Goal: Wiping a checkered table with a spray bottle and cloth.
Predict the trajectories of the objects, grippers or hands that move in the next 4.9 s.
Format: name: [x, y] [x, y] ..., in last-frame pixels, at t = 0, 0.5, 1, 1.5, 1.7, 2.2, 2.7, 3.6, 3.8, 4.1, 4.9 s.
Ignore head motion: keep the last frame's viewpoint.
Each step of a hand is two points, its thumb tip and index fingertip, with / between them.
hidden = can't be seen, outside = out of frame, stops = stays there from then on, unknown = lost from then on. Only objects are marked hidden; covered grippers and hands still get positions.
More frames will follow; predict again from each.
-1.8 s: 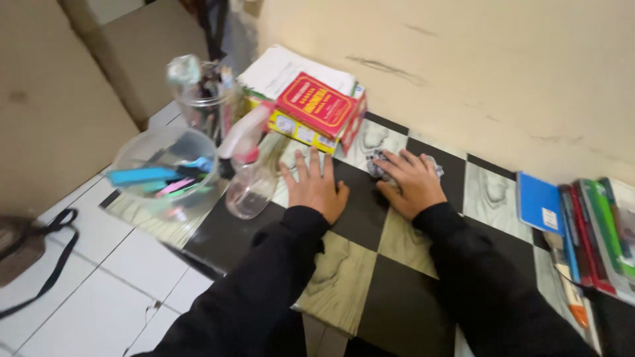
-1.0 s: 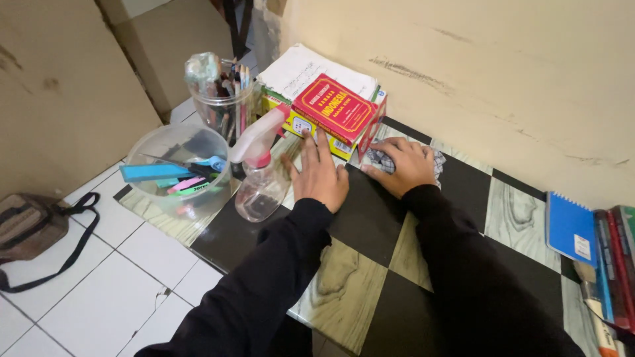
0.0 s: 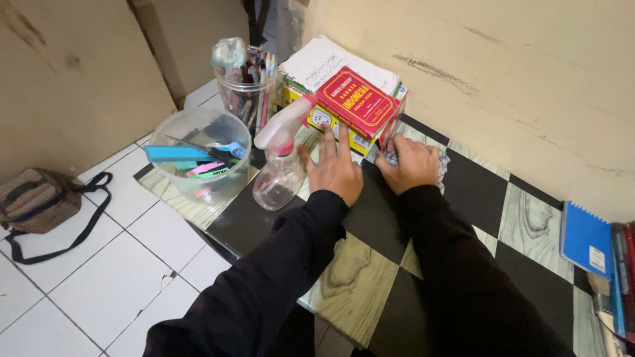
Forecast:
grey and white checked cloth: [409, 161] [407, 164] [415, 172] [433, 140] [432, 152] [463, 167] [494, 181] [444, 231] [470, 186] [419, 225] [462, 205]
left hand: [354, 166]/[337, 123] [356, 166]/[339, 124] [359, 183]/[347, 153] [393, 226]/[402, 192] [394, 227]/[396, 185] [393, 232]/[401, 197] [393, 219]/[399, 190] [423, 180]/[432, 152] [424, 155]/[431, 131] [422, 148]/[430, 130] [423, 185]/[428, 176]
right hand: [376, 156]/[392, 153] [372, 157]/[387, 148] [385, 192]/[394, 162] [410, 147]/[409, 129] [408, 157]/[406, 142] [444, 172]/[442, 156] [482, 194]/[472, 182] [441, 252]/[430, 228] [455, 203]/[454, 183] [416, 254]/[395, 229] [450, 228]/[448, 227]

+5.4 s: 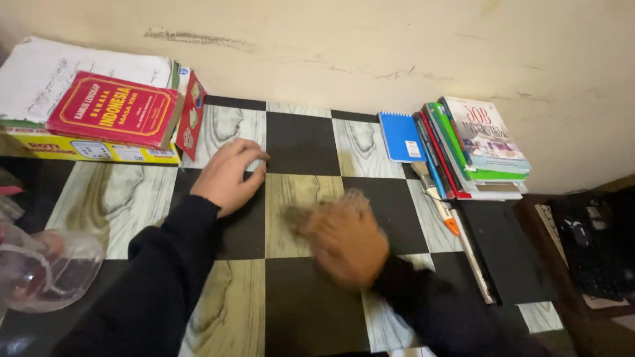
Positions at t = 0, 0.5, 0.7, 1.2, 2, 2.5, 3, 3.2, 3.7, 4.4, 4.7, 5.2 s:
grey and white checked cloth: [325, 216] [352, 246] [395, 216] [406, 217] [393, 241] [400, 242] [412, 218] [364, 276] [367, 283] [391, 211] [351, 259] [373, 232]
left hand: [263, 169]/[263, 160] [294, 211]/[305, 181] [298, 218]/[307, 186] [301, 221]/[310, 189] [325, 242]/[337, 215] [330, 244]/[339, 203] [324, 253]/[350, 210] [329, 254]/[351, 206] [327, 258]/[346, 209] [325, 239]/[332, 203] [322, 222]/[331, 197] [358, 233]/[354, 196]
right hand: [319, 252]/[303, 225] [349, 287]/[332, 256] [388, 242]/[375, 219] [392, 250]/[384, 219] [383, 276]/[369, 248] [391, 278]/[376, 253] [406, 243]/[398, 216] [369, 318]/[354, 296] [371, 332]/[355, 302] [387, 240]/[376, 214] [353, 291]/[334, 271] [423, 202]/[385, 175]

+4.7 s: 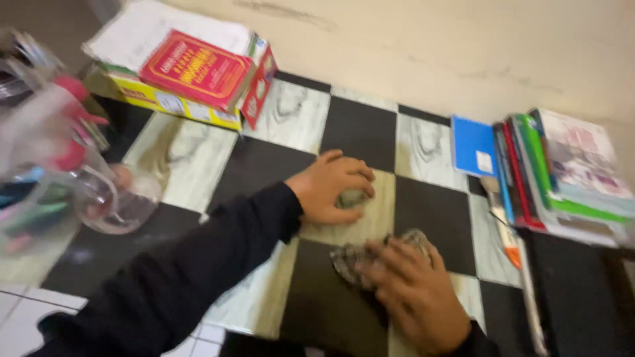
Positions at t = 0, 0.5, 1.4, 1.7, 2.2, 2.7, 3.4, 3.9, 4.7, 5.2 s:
grey and white checked cloth: [381, 260] [409, 236] [448, 200] [519, 104] [379, 238] [368, 280] [353, 191] [354, 246] [369, 252] [415, 170]
left hand: [359, 218]/[372, 195] [392, 233]/[396, 197] [404, 104]/[392, 108] outside [294, 271]/[298, 265] [274, 342]/[288, 306] [352, 211]/[342, 164] [301, 212]/[296, 191] [341, 213]/[333, 160] [461, 40]/[464, 30]
right hand: [377, 292]/[361, 268] [469, 213]/[433, 180] [577, 194]/[570, 166] outside [407, 300]/[403, 236] [432, 348]/[420, 295] [360, 193]/[377, 159] [390, 273]/[403, 220] [473, 231]/[477, 215] [540, 65]/[537, 37]

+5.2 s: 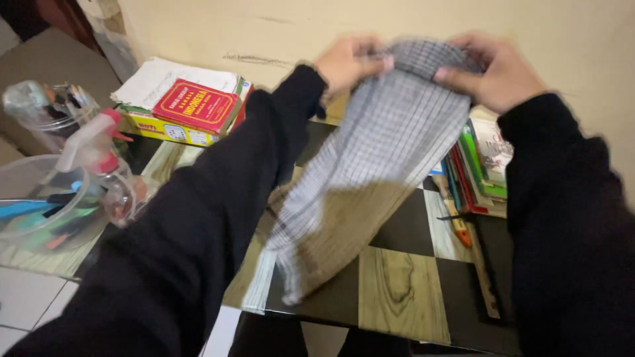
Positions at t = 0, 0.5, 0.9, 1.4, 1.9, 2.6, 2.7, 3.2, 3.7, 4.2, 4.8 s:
grey and white checked cloth: [372, 164] [429, 90] [369, 269] [377, 195] [399, 89] [325, 231] [318, 216] [307, 212] [374, 215] [388, 230] [349, 246]
left hand: [392, 66]/[395, 60] [346, 99]/[373, 57] [295, 318]/[318, 311] [304, 122]/[308, 118] [271, 71]/[274, 90] [236, 217]/[243, 217] [241, 178]/[245, 173] [289, 249]/[280, 209] [270, 245]/[262, 206] [279, 238]/[277, 202] [306, 320]/[317, 301]

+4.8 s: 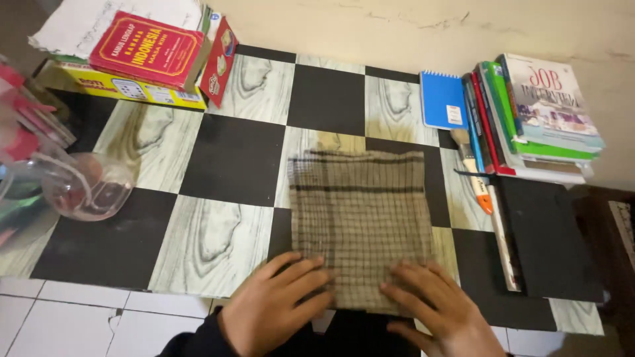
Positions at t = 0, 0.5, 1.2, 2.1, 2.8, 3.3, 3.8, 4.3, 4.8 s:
grey and white checked cloth: [360, 228] [383, 253] [363, 239] [366, 191] [335, 279] [329, 250] [331, 221] [345, 196] [364, 211]
left hand: [314, 317]/[326, 297] [338, 230]/[339, 212] [362, 260]/[353, 208] [280, 238]/[257, 189] [251, 231]/[227, 186] [252, 227]/[232, 180] [258, 192]/[265, 156] [264, 194]/[266, 158] [262, 201]/[264, 162]
right hand: [398, 326]/[390, 286] [433, 233]/[436, 210] [368, 258]/[372, 209] [363, 222]/[375, 178] [345, 289]/[343, 237] [335, 278]/[333, 226] [340, 253]/[335, 202] [350, 225]/[355, 172] [403, 223]/[448, 189]

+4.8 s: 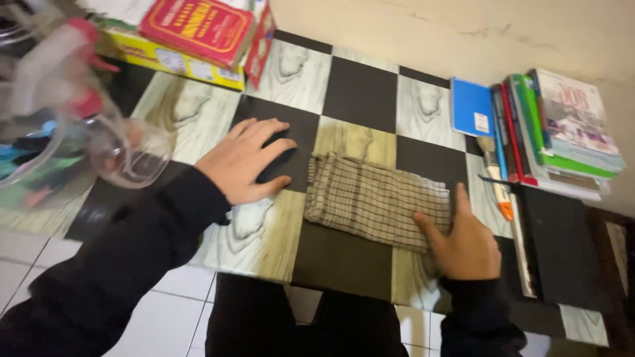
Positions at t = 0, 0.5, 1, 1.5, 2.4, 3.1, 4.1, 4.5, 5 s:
grey and white checked cloth: [377, 203] [393, 209] [446, 219] [410, 209] [431, 213] [426, 253] [387, 256] [376, 217] [400, 235]
right hand: [416, 218]/[462, 189] [428, 226]/[468, 204] [485, 222]/[513, 194] [405, 244]/[382, 198] [433, 211]/[433, 171] [411, 231]/[417, 188] [366, 254]/[365, 203] [358, 214]/[366, 167] [373, 244]/[387, 194]

